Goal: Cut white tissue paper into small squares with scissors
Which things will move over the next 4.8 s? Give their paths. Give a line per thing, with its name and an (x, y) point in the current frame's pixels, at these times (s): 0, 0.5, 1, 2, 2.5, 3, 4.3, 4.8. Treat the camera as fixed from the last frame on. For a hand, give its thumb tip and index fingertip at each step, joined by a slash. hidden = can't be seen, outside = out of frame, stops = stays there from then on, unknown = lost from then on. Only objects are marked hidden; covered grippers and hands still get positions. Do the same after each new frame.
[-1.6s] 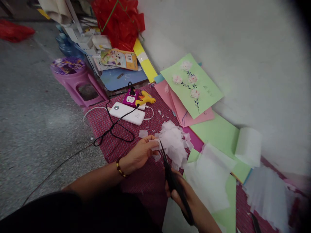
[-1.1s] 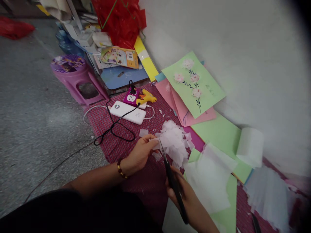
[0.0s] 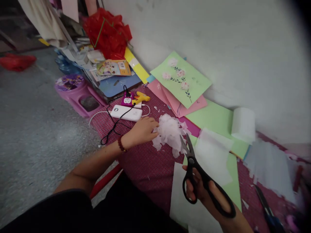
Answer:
black-handled scissors: (193, 164) (194, 175) (190, 176) (177, 171) (170, 168) (170, 169) (172, 167) (171, 164)
white tissue strip: hidden hidden hidden (160, 135) (150, 143) (154, 144) (155, 142) (158, 144)
left hand: (159, 132)/(160, 130) (176, 130)/(174, 129) (165, 127)/(164, 126) (157, 132)/(150, 134) (146, 141)/(141, 142) (152, 142)/(145, 145) (158, 137)/(153, 141) (162, 141)/(155, 145)
right hand: (210, 179)/(186, 167) (203, 187)/(186, 179) (200, 189)/(187, 193) unknown

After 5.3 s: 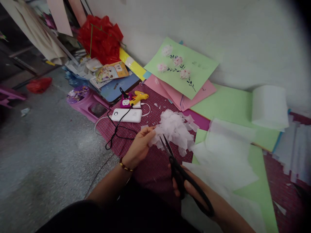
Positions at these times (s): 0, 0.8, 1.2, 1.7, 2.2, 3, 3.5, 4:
black-handled scissors: (177, 168) (177, 168) (180, 164) (175, 170) (180, 164) (193, 199) (194, 189) (184, 177)
white tissue strip: (155, 137) (158, 145) (153, 133) (157, 145) (148, 129) hidden hidden hidden
white tissue piece: hidden hidden hidden hidden hidden hidden (168, 136) (163, 148)
left hand: (157, 132)/(153, 136) (159, 140)/(157, 146) (152, 133)/(149, 135) (160, 144)/(156, 147) (149, 128)/(148, 130) (184, 143)/(182, 142) (166, 136)/(160, 133) (161, 154)/(156, 156)
right hand: (185, 183)/(170, 170) (179, 176)/(172, 178) (188, 179)/(174, 170) (174, 180)/(173, 179) (194, 179)/(174, 166) (202, 221)/(186, 206) (212, 218)/(191, 210) (197, 194)/(184, 201)

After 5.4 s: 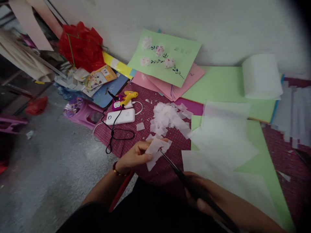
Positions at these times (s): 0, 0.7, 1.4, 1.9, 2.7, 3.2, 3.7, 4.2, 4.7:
black-handled scissors: (187, 181) (181, 173) (185, 176) (183, 170) (184, 172) (183, 160) (188, 167) (187, 172) (187, 171)
white tissue piece: (156, 151) (157, 159) (159, 147) (159, 148) (159, 145) (147, 130) (156, 134) (164, 145) (163, 142)
left hand: (154, 159)/(155, 162) (158, 160)/(162, 160) (157, 152)/(159, 150) (157, 152)/(158, 151) (154, 146)/(152, 147) (146, 135)/(148, 131) (153, 139)/(152, 138) (160, 149)/(157, 150) (159, 147)/(155, 148)
right hand: (193, 201)/(178, 183) (186, 185)/(175, 178) (187, 192)/(174, 169) (181, 182)/(175, 169) (185, 187)/(175, 168) (196, 170)/(175, 165) (196, 182)/(182, 169) (188, 187)/(179, 169) (187, 184)/(179, 171)

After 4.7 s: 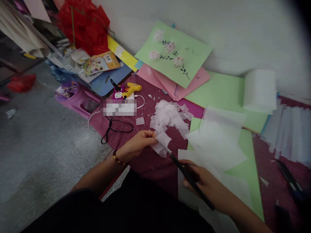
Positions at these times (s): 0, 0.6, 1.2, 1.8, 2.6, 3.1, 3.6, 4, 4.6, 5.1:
black-handled scissors: (182, 168) (182, 169) (192, 176) (185, 170) (181, 175) (177, 170) (196, 170) (186, 171) (181, 175) (184, 169)
white tissue strip: hidden hidden hidden (161, 101) (152, 139) (154, 154) (150, 140) (150, 144) (160, 151) (159, 153)
left hand: (158, 143)/(154, 144) (160, 141)/(169, 124) (184, 129)/(190, 129) (161, 104)/(157, 99) (151, 143)/(150, 145) (150, 153)/(152, 152) (149, 139)/(150, 136) (153, 140)/(151, 139) (158, 153)/(156, 156) (159, 155)/(157, 153)
right hand: (181, 180)/(174, 168) (200, 190)/(183, 184) (208, 197)/(193, 194) (192, 198)/(179, 162) (179, 193)/(172, 169) (197, 189)/(173, 179) (219, 189)/(183, 171) (187, 189)/(181, 163) (185, 192)/(177, 167) (184, 181)/(178, 166)

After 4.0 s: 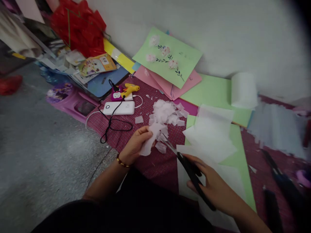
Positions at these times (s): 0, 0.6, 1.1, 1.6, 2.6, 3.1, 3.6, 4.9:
black-handled scissors: (185, 162) (180, 167) (183, 162) (185, 166) (184, 162) (181, 162) (178, 160) (223, 149)
white tissue strip: (151, 139) (160, 145) (159, 148) (159, 137) (154, 132) (157, 137) (157, 140) hidden
left hand: (153, 134)/(151, 135) (158, 148)/(156, 151) (159, 149)/(157, 148) (159, 141)/(156, 143) (154, 138)/(151, 140) (155, 142)/(153, 144) (155, 145)/(154, 147) (156, 138)/(159, 137)
right hand: (187, 179)/(180, 156) (184, 182)/(176, 160) (183, 172)/(177, 160) (186, 182)/(178, 159) (186, 179)/(178, 156) (184, 178)/(176, 156) (181, 175)/(174, 156) (238, 162)/(207, 148)

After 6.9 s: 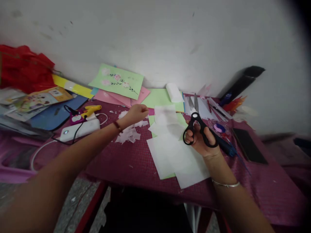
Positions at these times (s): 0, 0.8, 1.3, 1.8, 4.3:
black-handled scissors: (197, 121) (210, 120) (207, 125) (174, 149) (171, 151)
white tissue sheet: (165, 116) (162, 114) (159, 112) hidden (138, 170)
right hand: (204, 126)/(188, 123) (213, 125)/(203, 122) (210, 130)/(195, 128) (182, 153)/(176, 145) (177, 160)/(172, 148)

